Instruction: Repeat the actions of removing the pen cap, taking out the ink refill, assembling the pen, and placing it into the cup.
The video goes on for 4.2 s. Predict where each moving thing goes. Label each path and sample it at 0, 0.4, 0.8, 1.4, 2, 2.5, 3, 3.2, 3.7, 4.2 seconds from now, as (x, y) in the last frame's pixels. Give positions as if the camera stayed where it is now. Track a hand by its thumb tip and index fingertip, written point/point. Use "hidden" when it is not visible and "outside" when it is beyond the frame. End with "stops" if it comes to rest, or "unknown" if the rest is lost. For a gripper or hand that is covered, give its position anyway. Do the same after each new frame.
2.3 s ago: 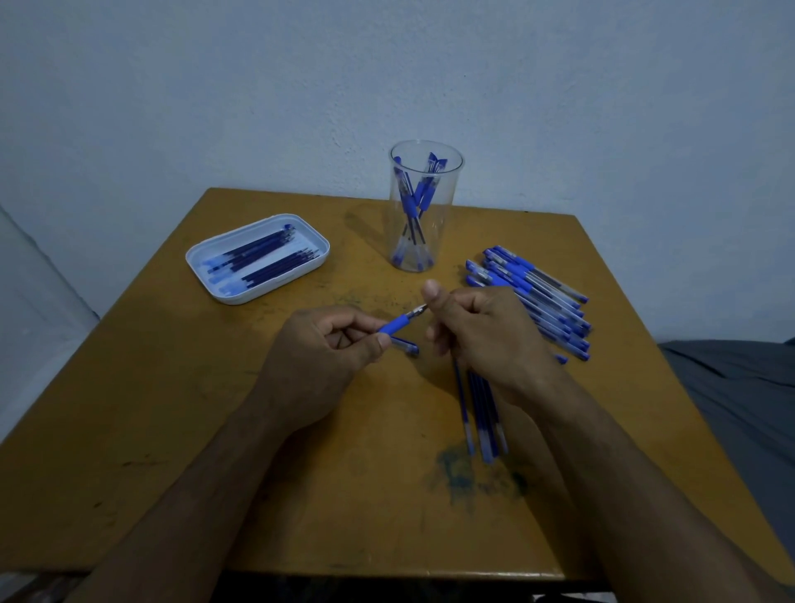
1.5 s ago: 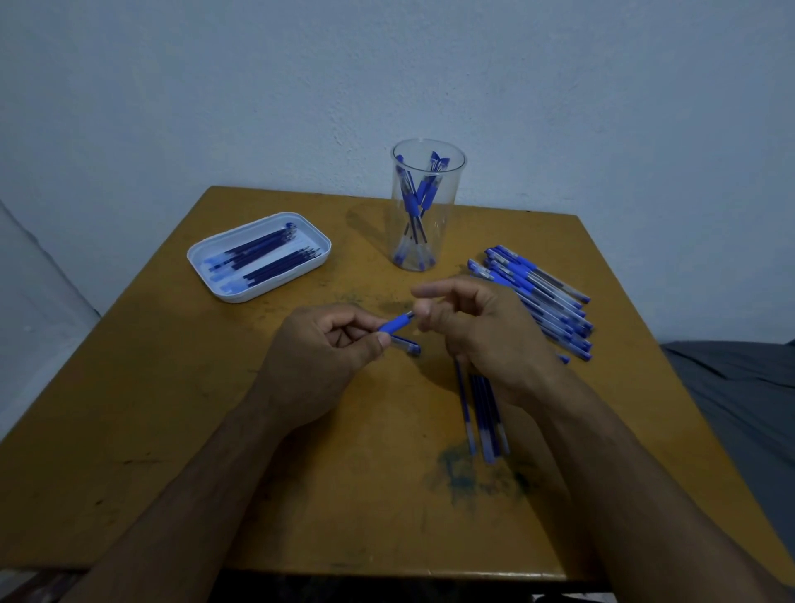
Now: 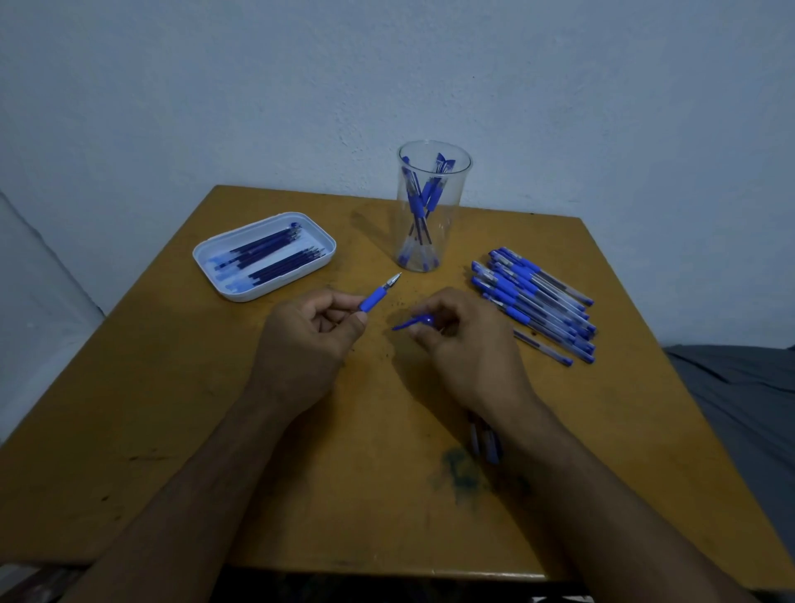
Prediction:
blue gel pen: (374, 298) (401, 309) (408, 308) (407, 316) (413, 306) (476, 124) (441, 153) (432, 185) (430, 198) (430, 198)
blue pen cap: (416, 322) (451, 280) (438, 288) (436, 297) (446, 282) (515, 64) (450, 109) (440, 142) (440, 161) (440, 161)
blue gel pen: (537, 346) (537, 346) (537, 346) (537, 346) (537, 346) (537, 346) (537, 346) (537, 346) (537, 346) (484, 296)
left hand: (362, 314)/(366, 303) (385, 324)/(393, 304) (390, 324)/(394, 301) (389, 332)/(394, 311) (387, 321)/(395, 299) (393, 315)/(386, 288) stops
right hand: (412, 323)/(412, 315) (453, 281)/(470, 274) (442, 291)/(449, 280) (437, 300)/(446, 289) (427, 292)/(453, 269) (496, 91)/(518, 41) (455, 116)/(447, 102) (443, 138)/(445, 131) (482, 135)/(477, 147) (476, 305)/(474, 300)

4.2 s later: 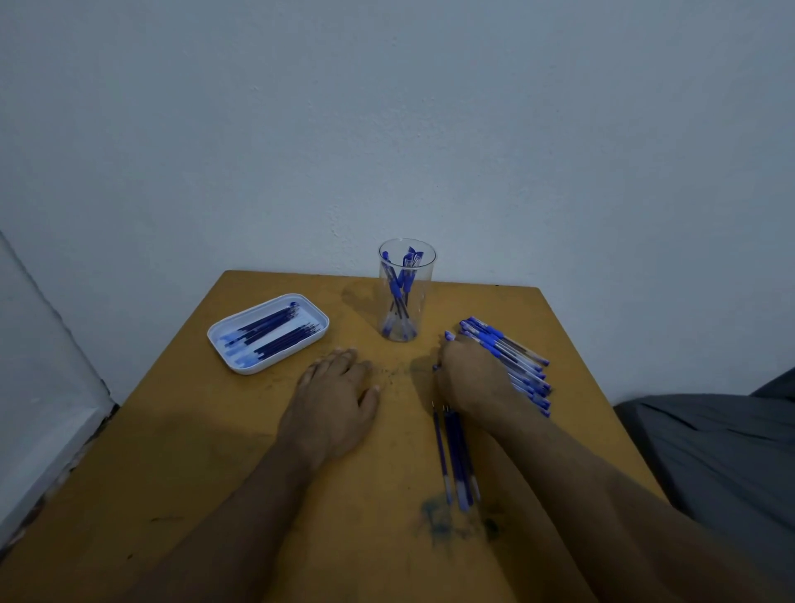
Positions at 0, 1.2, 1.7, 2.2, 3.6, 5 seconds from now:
blue gel pen: (440, 369) (390, 399) (393, 406) (364, 376) (386, 413) (367, 387)
blue pen cap: hidden (409, 384) (412, 391) (419, 375) (390, 406) (390, 406)
small metal pen tip: hidden hidden hidden (364, 358) (399, 407) (401, 405)
left hand: (379, 381)/(372, 355) (388, 401)/(392, 414) (386, 408)/(395, 419) (348, 372)/(358, 376) (383, 417)/(385, 415) (364, 386)/(362, 381)
right hand: (449, 369)/(447, 365) (397, 386)/(394, 389) (400, 394)/(399, 397) (413, 370)/(404, 364) (398, 403)/(400, 407) (398, 397)/(400, 400)

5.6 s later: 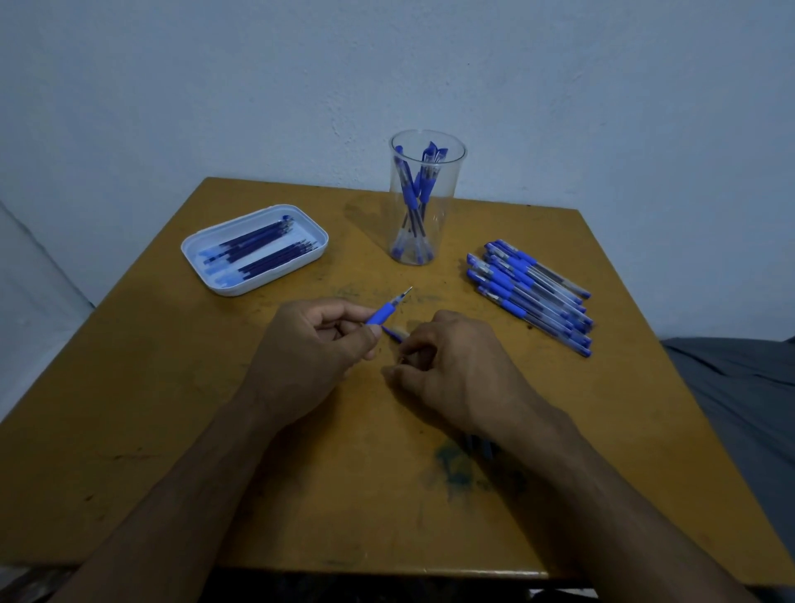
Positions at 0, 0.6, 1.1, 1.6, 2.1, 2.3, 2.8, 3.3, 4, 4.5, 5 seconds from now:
blue gel pen: (381, 315) (397, 328) (388, 325) (391, 325) (391, 327) (390, 325) (293, 270) (112, 244) (135, 234) (307, 257) (392, 303)
blue ink refill: (405, 293) (444, 292) (505, 375) hidden hidden hidden hidden hidden hidden hidden hidden
blue ink refill: hidden hidden hidden hidden hidden hidden hidden hidden (235, 243) (378, 216) (487, 249)
bunch of blue ink refills: (481, 445) (481, 445) (481, 445) (488, 401) (483, 383) (481, 381) hidden hidden (480, 407) stops
left hand: (376, 326)/(377, 315) (390, 337)/(390, 334) (384, 334)/(382, 331) (386, 333)/(386, 330) (385, 333)/(385, 331) (385, 333)/(384, 329) (292, 274)/(293, 280) (116, 253)/(123, 261) (132, 237)/(140, 242) (310, 265)/(310, 264) (388, 314)/(394, 306)
right hand: (388, 364)/(396, 349) (476, 269)/(468, 272) (493, 340)/(493, 345) (468, 343)/(493, 356) (450, 367)/(478, 332) (448, 366)/(476, 337) (383, 342)/(402, 316) (253, 250)/(239, 242) (253, 244)/(235, 233) (360, 245)/(350, 244) (453, 259)/(441, 263)

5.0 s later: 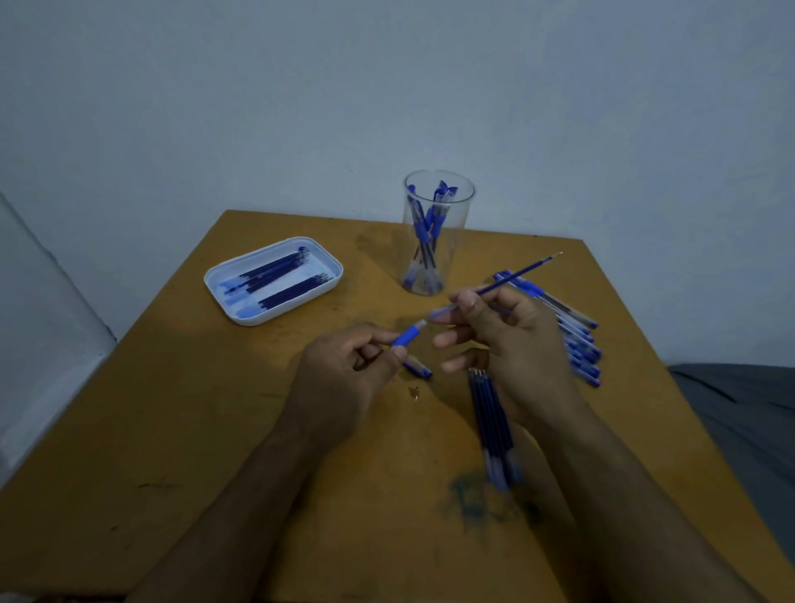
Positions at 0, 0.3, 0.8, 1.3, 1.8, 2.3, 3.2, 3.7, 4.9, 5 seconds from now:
blue gel pen: (406, 336) (409, 338) (410, 341) (413, 343) (397, 331) (411, 348) (413, 348) (414, 350) (382, 325) (381, 324)
small metal pen tip: (414, 392) (414, 392) (414, 392) (414, 392) (410, 393) (441, 328) (436, 336) (434, 339) (401, 307) (400, 306)
blue ink refill: (497, 285) (496, 288) (492, 290) (478, 303) (416, 313) (431, 334) hidden hidden hidden hidden
left hand: (403, 346)/(409, 338) (403, 350)/(409, 339) (402, 353)/(409, 337) (405, 355)/(411, 337) (390, 343)/(392, 335) (403, 357)/(407, 348) (403, 361)/(409, 348) (405, 361)/(410, 348) (379, 334)/(376, 325) (377, 335)/(375, 325)
right hand: (465, 295)/(453, 298) (465, 301)/(454, 300) (462, 304)/(451, 305) (468, 300)/(455, 311) (405, 400)/(406, 382) (457, 319)/(452, 316) (441, 333)/(436, 327) (438, 324)/(439, 348) (419, 354)/(428, 350) (408, 361)/(423, 362)

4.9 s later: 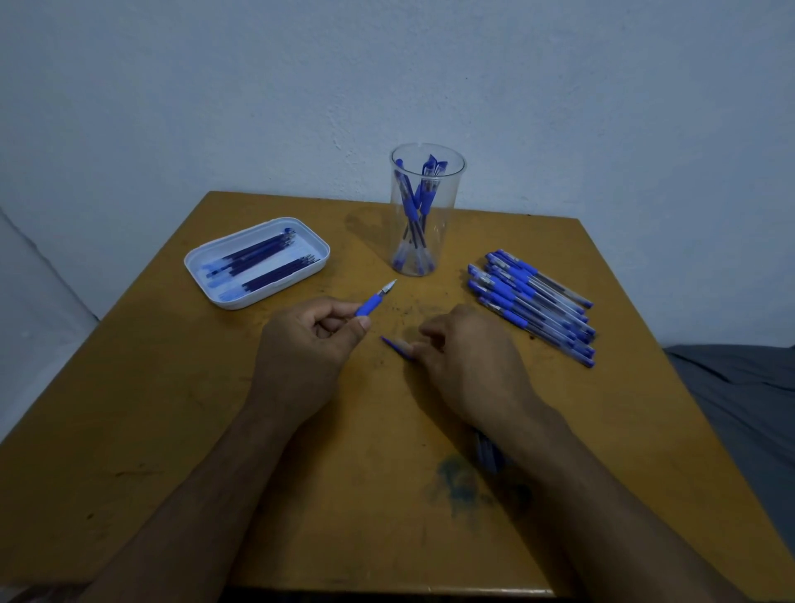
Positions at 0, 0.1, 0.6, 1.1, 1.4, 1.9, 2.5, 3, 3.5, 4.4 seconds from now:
blue gel pen: (369, 306) (367, 304) (386, 313) (403, 317) (406, 319) (403, 323) (431, 297) (490, 53) (428, 183) (441, 198)
blue pen cap: (397, 347) (392, 343) (435, 310) (440, 297) (437, 300) (431, 306) (468, 260) outside (435, 134) (452, 167)
small metal pen tip: (389, 287) (387, 286) (407, 297) (426, 301) hidden hidden hidden hidden hidden hidden
left hand: (365, 316)/(363, 306) (363, 316)/(361, 306) (380, 326)/(383, 312) (392, 332)/(399, 308) (393, 333)/(397, 307) (388, 336)/(392, 315) (381, 330)/(371, 290) (392, 328)/(384, 290) stops
right hand: (408, 336)/(418, 332) (396, 344)/(412, 344) (433, 303)/(434, 279) (445, 292)/(450, 278) (438, 298)/(441, 285) (431, 302)/(435, 290) (446, 268)/(465, 238) (502, 45)/outside (442, 143)/(429, 130) (494, 292)/(496, 272)

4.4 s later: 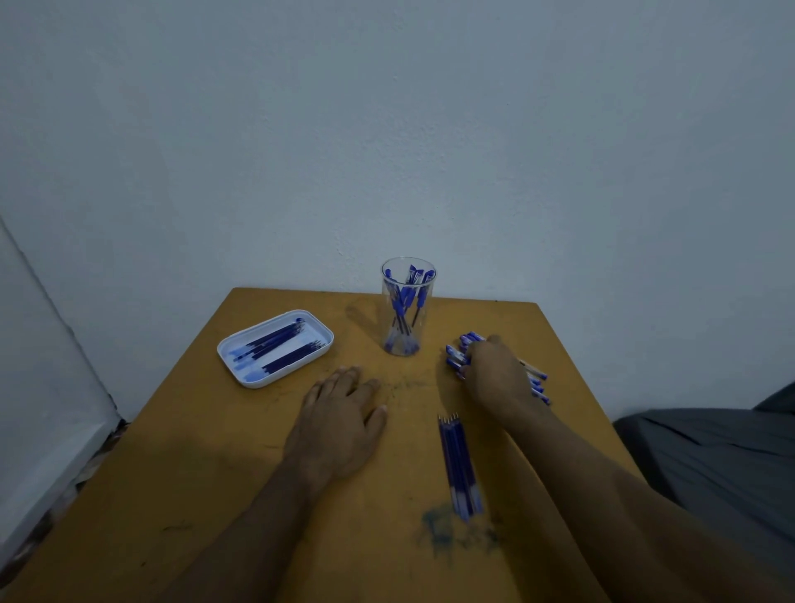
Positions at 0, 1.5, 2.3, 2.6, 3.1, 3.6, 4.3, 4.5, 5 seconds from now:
blue gel pen: (478, 362) (389, 412) (386, 416) (379, 409) (358, 397) (372, 412) (382, 425) stops
blue pen cap: hidden (408, 394) (405, 399) (415, 379) (392, 417) (393, 424) stops
left hand: (384, 401)/(378, 370) (385, 414)/(391, 421) (381, 421)/(394, 425) (373, 410)/(385, 407) (351, 399)/(361, 394) (369, 416)/(376, 410) (382, 434)/(383, 421) stops
right hand: (466, 368)/(468, 351) (393, 396)/(390, 401) (397, 400)/(392, 403) (415, 375)/(406, 379) (390, 416)/(384, 411) (404, 400)/(396, 397) (395, 402)/(402, 422) (396, 408)/(399, 420) (402, 403)/(407, 417)

